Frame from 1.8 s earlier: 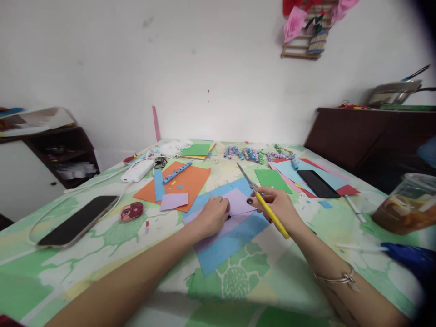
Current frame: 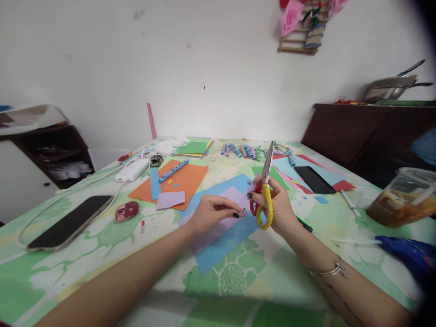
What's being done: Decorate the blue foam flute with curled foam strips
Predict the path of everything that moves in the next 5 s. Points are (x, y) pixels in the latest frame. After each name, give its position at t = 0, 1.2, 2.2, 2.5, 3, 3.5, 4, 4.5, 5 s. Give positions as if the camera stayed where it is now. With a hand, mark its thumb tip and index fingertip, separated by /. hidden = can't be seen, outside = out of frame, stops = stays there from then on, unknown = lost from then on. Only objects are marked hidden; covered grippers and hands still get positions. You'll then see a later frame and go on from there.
scissors with yellow and red handles: (264, 188) (263, 189) (250, 209) (247, 213) (245, 214) (244, 213) (248, 206) (247, 206) (242, 210)
long purple foam strip: (244, 208) (240, 197) (214, 159) (232, 167) (231, 168) (221, 217) stops
left hand: (240, 214)/(241, 212) (238, 201)/(225, 198) (205, 176)/(205, 185) (215, 183)/(217, 190) (216, 183)/(217, 190) (216, 183)/(216, 189) (223, 190)/(218, 190) (229, 198)/(219, 192) (224, 194)/(220, 186)
right hand: (249, 194)/(256, 183) (249, 194)/(257, 183) (236, 219)/(244, 214) (232, 223)/(238, 217) (232, 223)/(237, 218) (231, 217)/(237, 217) (234, 212)/(240, 207) (234, 210)/(238, 203) (233, 216)/(239, 204)

